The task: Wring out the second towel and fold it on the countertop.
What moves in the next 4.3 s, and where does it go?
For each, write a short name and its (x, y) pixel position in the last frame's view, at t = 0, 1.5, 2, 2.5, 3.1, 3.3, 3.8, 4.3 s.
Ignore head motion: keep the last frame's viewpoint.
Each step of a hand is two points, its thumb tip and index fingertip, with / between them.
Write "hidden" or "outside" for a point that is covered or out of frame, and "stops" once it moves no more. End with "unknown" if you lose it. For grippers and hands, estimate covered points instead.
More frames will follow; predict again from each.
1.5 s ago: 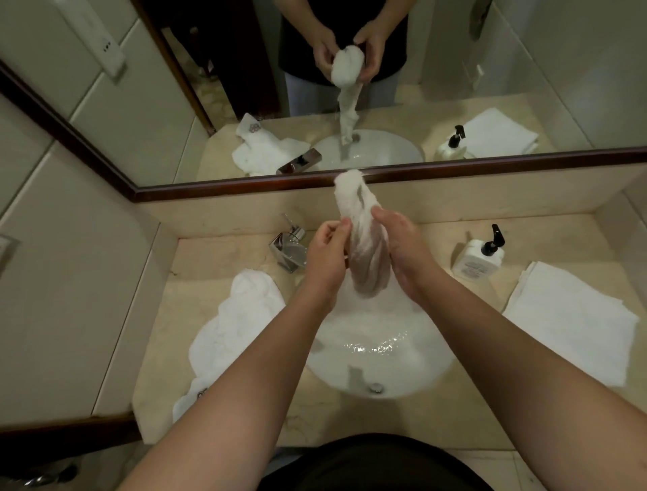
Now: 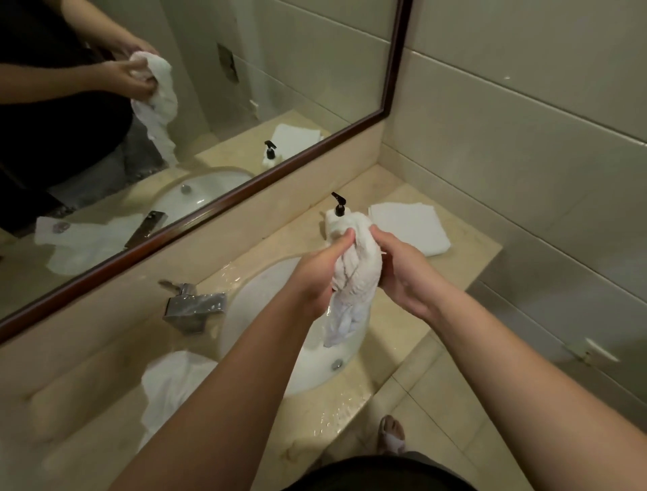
white towel with dark blue flower: (354, 278) (465, 228) (486, 229) (488, 247) (490, 237) (479, 252) (478, 250) (455, 258)
left hand: (357, 229)/(362, 247) (452, 191)/(456, 196) (467, 174)/(459, 182) (444, 185)/(442, 205) (430, 182)/(431, 205) (457, 179)/(458, 206) (416, 196)/(413, 208) (419, 226)/(418, 229)
right hand: (370, 228)/(347, 241) (486, 192)/(472, 208) (520, 208)/(519, 226) (540, 222)/(546, 228) (561, 233)/(559, 227) (523, 260)/(514, 265) (537, 232)/(535, 249) (491, 224)/(486, 226)

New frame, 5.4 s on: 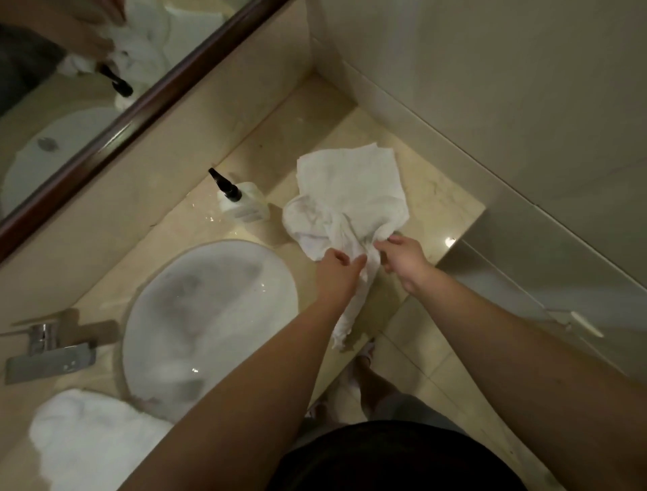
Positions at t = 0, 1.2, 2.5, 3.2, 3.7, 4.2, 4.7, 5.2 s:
white towel with dark blue flower: (346, 238) (340, 268) (335, 291) (339, 285) (341, 285) (333, 309) (327, 359) (409, 382)
left hand: (364, 253)/(348, 262) (311, 280)/(315, 272) (316, 315)/(308, 315) (323, 236)/(304, 234) (307, 238)/(309, 247) (287, 264)/(284, 281) (277, 307)/(271, 316) (327, 262)/(309, 274)
right hand: (374, 242)/(378, 239) (381, 256)/(381, 269) (349, 311)/(351, 316) (379, 240)/(389, 239) (371, 241)/(373, 247) (388, 282)/(370, 293) (400, 336)/(400, 335) (575, 336)/(594, 347)

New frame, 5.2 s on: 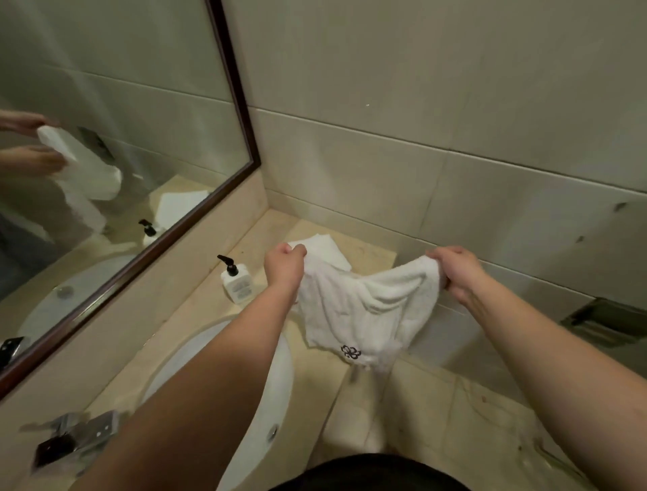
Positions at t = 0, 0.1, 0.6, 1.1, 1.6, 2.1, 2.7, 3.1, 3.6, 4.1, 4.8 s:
white towel with dark blue flower: (364, 309) (379, 294) (390, 283) (383, 272) (376, 268) (371, 263) (374, 246) (366, 245) (368, 236) (351, 268) (356, 248)
left hand: (301, 252)/(294, 256) (312, 235)/(304, 235) (318, 234)/(317, 240) (290, 212)/(294, 215) (282, 194)/(287, 196) (269, 196)/(267, 201) (280, 192)/(276, 181) (273, 192)/(266, 194) (275, 173)/(273, 182) (367, 183)/(361, 190) (353, 171)/(355, 180)
right hand: (424, 253)/(430, 252) (447, 246)/(453, 234) (484, 217)/(484, 204) (495, 225)/(490, 219) (492, 195)/(501, 193) (493, 211)/(491, 198) (491, 180)/(500, 179) (466, 202)/(481, 200) (455, 171)/(471, 185) (374, 182)/(373, 189) (366, 160)/(384, 179)

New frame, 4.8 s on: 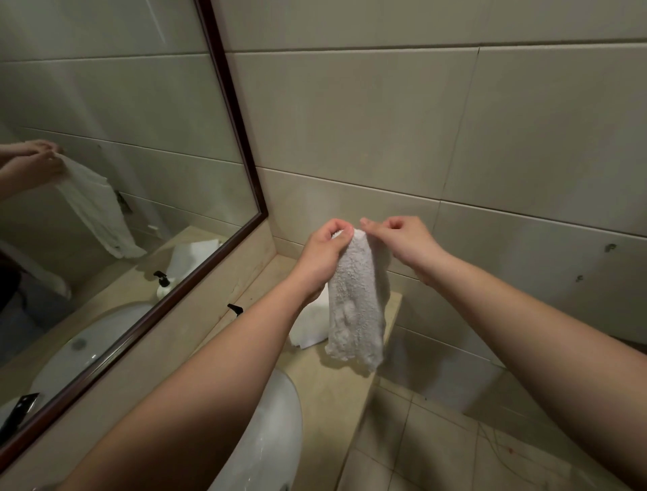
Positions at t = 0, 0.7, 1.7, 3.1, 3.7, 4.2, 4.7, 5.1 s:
white towel with dark blue flower: (358, 301) (331, 299) (333, 301) (335, 378) (341, 375) (342, 379) (344, 382) (337, 361)
left hand: (351, 230)/(353, 239) (313, 219)/(311, 223) (286, 243)/(285, 250) (294, 375)/(290, 379) (300, 340)/(299, 342) (304, 341)/(301, 342) (319, 355)/(305, 376) (308, 338)/(301, 344)
right hand: (362, 220)/(380, 237) (363, 283)/(362, 278) (378, 242)/(373, 239) (379, 353)/(375, 361) (370, 331)/(365, 332) (359, 332)/(362, 328) (348, 350)/(369, 356) (347, 332)/(355, 335)

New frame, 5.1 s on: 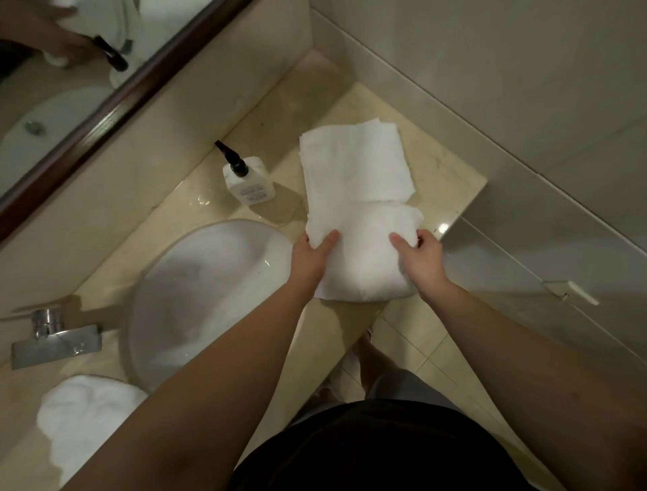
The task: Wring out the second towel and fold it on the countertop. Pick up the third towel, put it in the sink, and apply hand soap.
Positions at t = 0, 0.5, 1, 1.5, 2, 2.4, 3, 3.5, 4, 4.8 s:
white towel with dark blue flower: (364, 251) (362, 172) (355, 171) stops
white towel with red flower: (84, 420) (84, 420) (84, 420) (84, 420) (84, 420) (84, 420) (84, 420) (84, 420) (116, 445) (131, 434)
left hand: (333, 228)/(321, 225) (326, 149)/(314, 159) (343, 154)/(324, 135) (350, 164)/(331, 139) (310, 210)/(293, 188) (222, 304)/(198, 278) (124, 437)/(90, 432) outside (75, 490)/(79, 480) outside
right hand: (393, 232)/(401, 236) (392, 144)/(404, 152) (365, 154)/(376, 125) (358, 162)/(367, 133) (338, 197)/(341, 165) (250, 278)/(247, 238) (145, 386)/(130, 354) (110, 443)/(101, 417) (99, 429)/(97, 408) (74, 440)/(79, 440)

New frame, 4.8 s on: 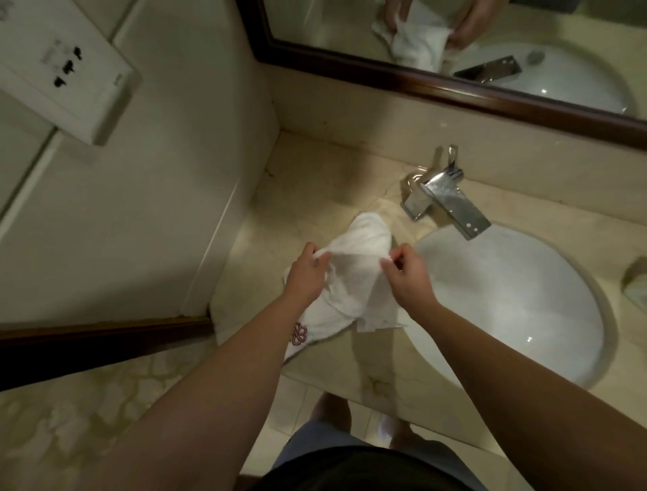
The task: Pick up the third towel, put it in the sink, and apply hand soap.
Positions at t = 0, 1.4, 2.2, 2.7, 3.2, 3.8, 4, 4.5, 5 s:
white towel with red flower: (349, 278) (501, 295) (467, 305) stops
white soap bottle with black pump: (638, 289) (638, 289) (638, 289) (638, 289) outside (641, 298) (626, 314) (557, 339) (521, 347)
left hand: (328, 250)/(323, 259) (559, 291)/(527, 304) (502, 280)/(485, 265) (584, 300)/(563, 280) outside outside outside (610, 330)/(599, 321) (548, 322)/(534, 316)
right hand: (384, 259)/(390, 264) (621, 296)/(622, 305) (564, 312)/(562, 303) outside outside outside outside (620, 341)/(638, 307) (574, 344)/(624, 299)

